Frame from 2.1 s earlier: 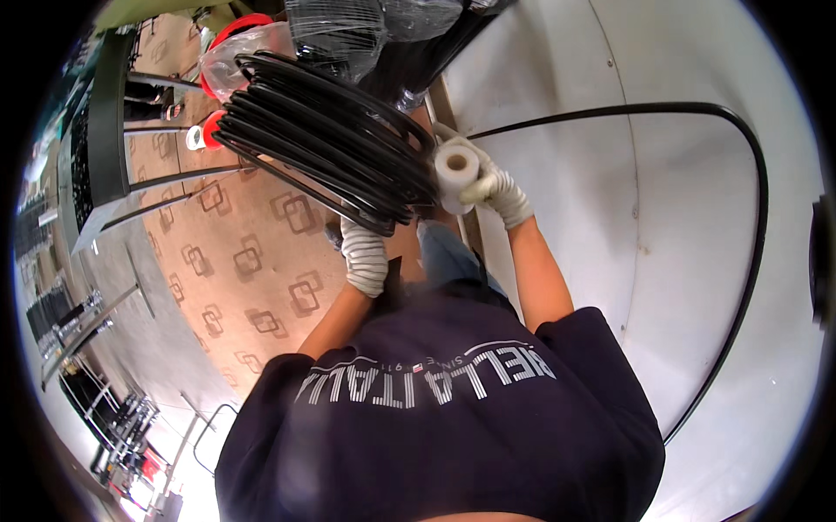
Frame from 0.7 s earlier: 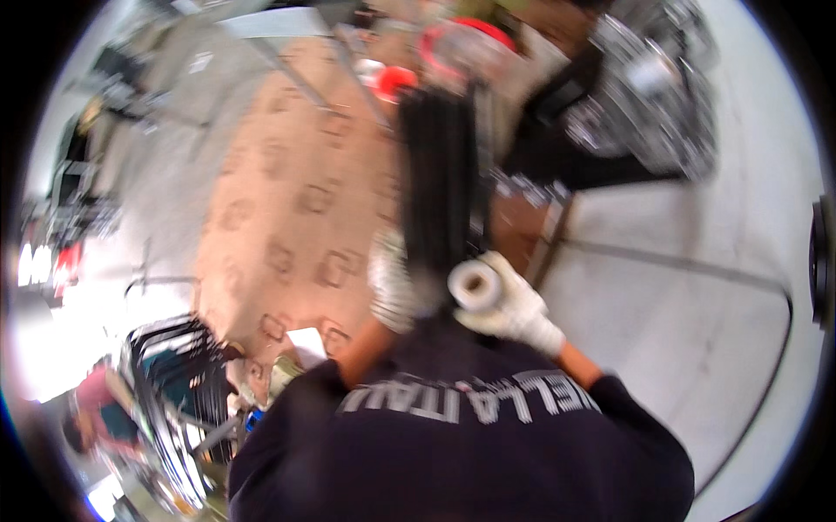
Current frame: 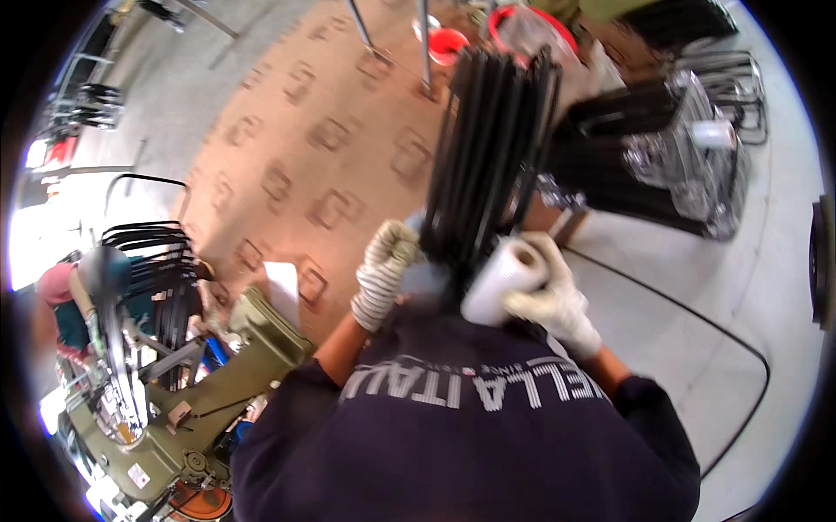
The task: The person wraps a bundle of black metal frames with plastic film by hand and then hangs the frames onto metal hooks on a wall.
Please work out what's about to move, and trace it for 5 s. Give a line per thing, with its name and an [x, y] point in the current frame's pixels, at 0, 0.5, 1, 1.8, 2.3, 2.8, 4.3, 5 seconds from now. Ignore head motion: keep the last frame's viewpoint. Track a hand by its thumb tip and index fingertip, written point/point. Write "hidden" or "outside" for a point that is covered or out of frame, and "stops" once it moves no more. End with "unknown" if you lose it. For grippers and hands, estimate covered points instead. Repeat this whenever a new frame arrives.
bundle of black metal frames: [490, 157] [490, 157] [490, 157] [517, 194] [472, 169] [454, 137] [473, 147] [494, 157]
roll of plastic stretch film: [503, 281] [485, 278] [509, 292] [508, 314] [456, 295] [457, 279] [397, 260] hidden
left hand: [411, 238]/[411, 237] [422, 252]/[424, 248] [419, 203]/[423, 205] [455, 275]/[461, 276] [446, 292]/[454, 258] [461, 303]/[447, 253] [428, 270]/[384, 257] [460, 203]/[470, 182]
right hand: [502, 303]/[515, 247] [485, 289]/[497, 247] [522, 315]/[531, 252] [509, 324]/[519, 286] [450, 303]/[469, 261] [463, 251]/[420, 243] [415, 241]/[410, 233] [454, 239]/[426, 238]

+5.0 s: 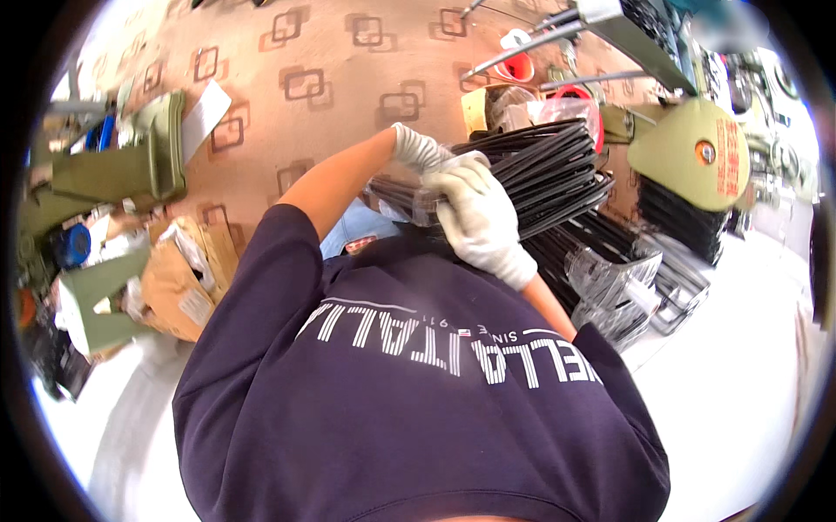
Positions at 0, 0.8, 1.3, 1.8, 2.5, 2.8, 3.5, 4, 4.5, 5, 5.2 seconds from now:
bundle of black metal frames: [538, 176] [488, 158] [530, 157] [525, 120] [501, 152] [494, 159] [545, 158] [538, 146] [531, 147] [531, 198] [521, 206]
roll of plastic stretch film: hidden hidden hidden [446, 159] [443, 247] [421, 220] [437, 174] [423, 176] [445, 136] [472, 184] hidden
left hand: [449, 175]/[467, 168] [440, 156]/[448, 173] [478, 211]/[512, 131] [468, 170]/[484, 82] [444, 185]/[458, 105] [397, 190]/[428, 153] [415, 207]/[424, 149] [407, 209]/[419, 148] [433, 170]/[451, 118] [464, 189]/[476, 170] [475, 187]/[477, 182]
right hand: [458, 200]/[444, 180] [459, 188]/[450, 175] [457, 173]/[451, 160] [450, 153]/[442, 139] [436, 248]/[459, 218] [411, 209]/[444, 208] [466, 214]/[460, 142] [466, 207]/[448, 162] [469, 208]/[454, 158] [547, 236]/[546, 229] [513, 241]/[500, 225]

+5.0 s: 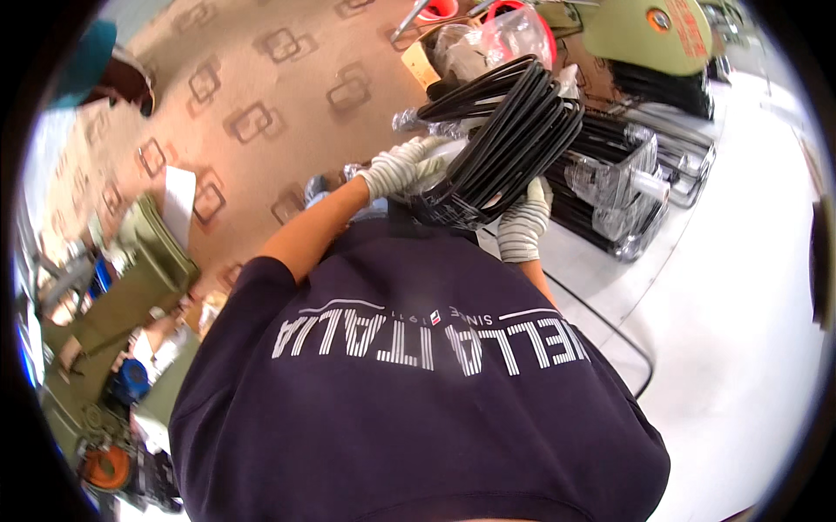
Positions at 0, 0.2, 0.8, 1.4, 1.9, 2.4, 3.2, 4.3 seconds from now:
bundle of black metal frames: [507, 141] [503, 149] [451, 151] [503, 150] [519, 159] [535, 140] [465, 134] [472, 130]
roll of plastic stretch film: [447, 154] hidden hidden hidden [495, 231] [509, 182] hidden hidden
left hand: [441, 164]/[444, 139] [451, 156]/[451, 147] [398, 188]/[404, 186] [489, 107]/[499, 133] [516, 111]/[529, 145] [469, 174]/[478, 140] [415, 171]/[421, 169] [504, 101]/[496, 107]
right hand: [535, 174]/[532, 166] [507, 185]/[489, 174] [419, 207]/[420, 191] [471, 199]/[469, 202] [486, 222]/[493, 231] [508, 186]/[515, 203] [483, 176]/[471, 165] [478, 169]/[477, 176]

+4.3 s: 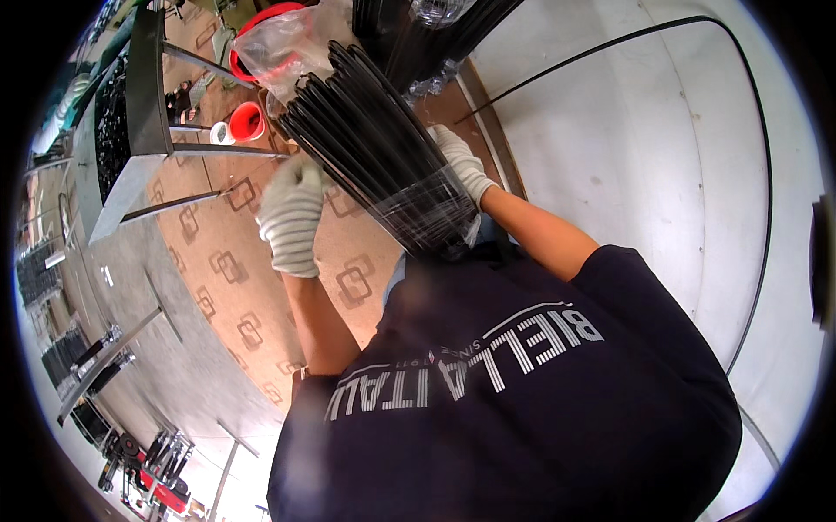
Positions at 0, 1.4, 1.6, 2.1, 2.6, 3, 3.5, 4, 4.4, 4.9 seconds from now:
bundle of black metal frames: [376, 146] [365, 169] [363, 175] [324, 150] [378, 182] [372, 179] [386, 153] [390, 153] [390, 175] [365, 166]
roll of plastic stretch film: hidden [452, 142] [427, 163] [377, 189] [366, 207] [334, 216] [357, 189] [365, 154] [378, 105] [282, 203]
left hand: [337, 159]/[345, 159] [322, 205]/[416, 157] [325, 206]/[398, 146] [408, 233]/[381, 191] [377, 209]/[350, 182] [371, 223]/[319, 208] [359, 196]/[337, 190] [365, 168]/[362, 165] [360, 114]/[370, 99] [288, 188]/[266, 197]
right hand: [420, 143]/[428, 139] [432, 135]/[430, 130] [405, 145]/[406, 135] [348, 179]/[384, 141] [272, 178]/[268, 136] [311, 174]/[309, 163] [411, 107]/[406, 108] [406, 111]/[408, 122] [380, 101]/[382, 85] [361, 63]/[348, 86]

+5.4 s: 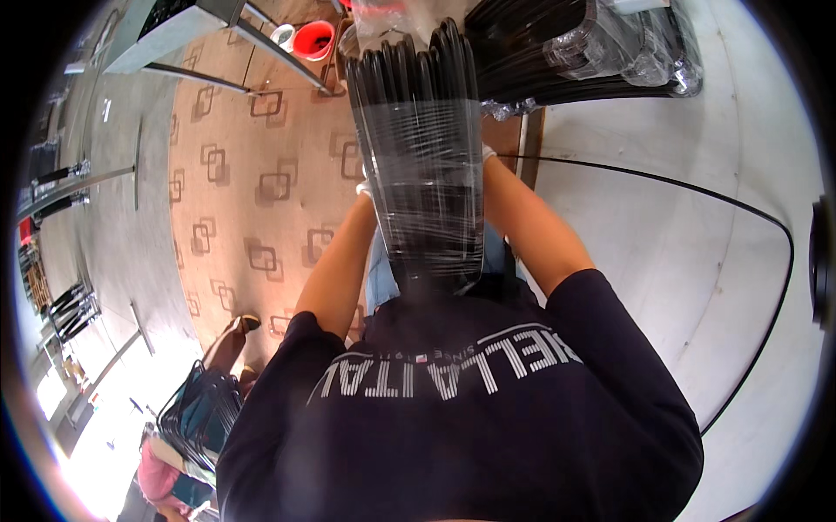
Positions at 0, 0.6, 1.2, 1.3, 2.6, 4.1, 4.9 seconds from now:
bundle of black metal frames: [421, 157] [466, 161] [461, 145] [457, 146] [452, 156] [422, 157] [468, 121]
roll of plastic stretch film: [407, 101] [519, 67] [407, 86] [405, 88] hidden hidden [531, 60]
left hand: [402, 153]/[401, 149] [443, 69]/[440, 39] [424, 58]/[415, 58] [420, 62]/[412, 60] [421, 126]/[422, 127] [345, 103]/[337, 107] [518, 49]/[508, 41]
right hand: [426, 103]/[416, 117] [510, 22]/[506, 44] [389, 20]/[391, 27] [380, 30]/[383, 37] [474, 97]/[458, 102] [419, 102]/[411, 113] [542, 39]/[519, 50]

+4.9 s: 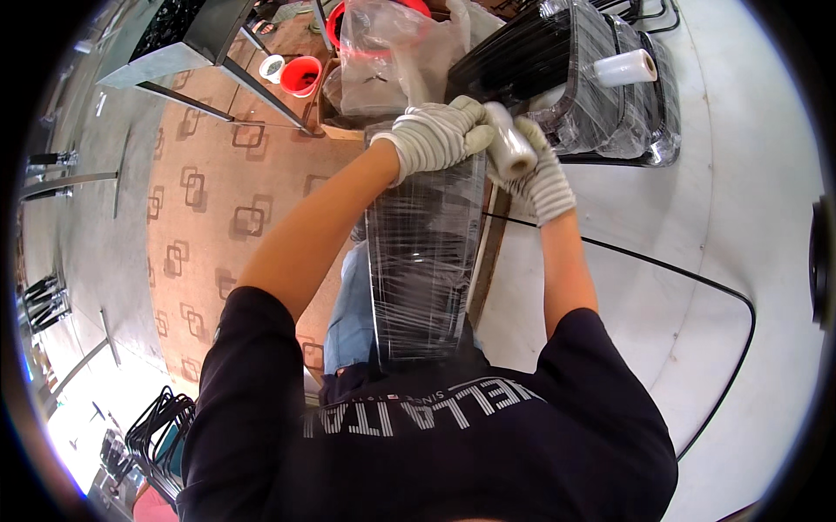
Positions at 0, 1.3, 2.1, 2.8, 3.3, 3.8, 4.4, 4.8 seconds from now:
bundle of black metal frames: [421, 241] [367, 228] [316, 195] [316, 195] [343, 213] [370, 223] [409, 216] [462, 212]
roll of plastic stretch film: [506, 140] hidden [438, 92] [299, 119] hidden hidden hidden [471, 155]
left hand: [491, 135]/[484, 120] [350, 208]/[349, 209] [423, 83]/[416, 106] [292, 120]/[302, 110] [326, 157]/[350, 174] [353, 165]/[363, 171] [491, 152]/[494, 125] [469, 148]/[475, 113]
right hand: [519, 120]/[496, 127] [367, 177]/[358, 183] [447, 64]/[443, 82] [382, 109]/[374, 106] [418, 153]/[392, 156] [395, 162]/[378, 170] [474, 160]/[461, 154] [489, 153]/[470, 142]

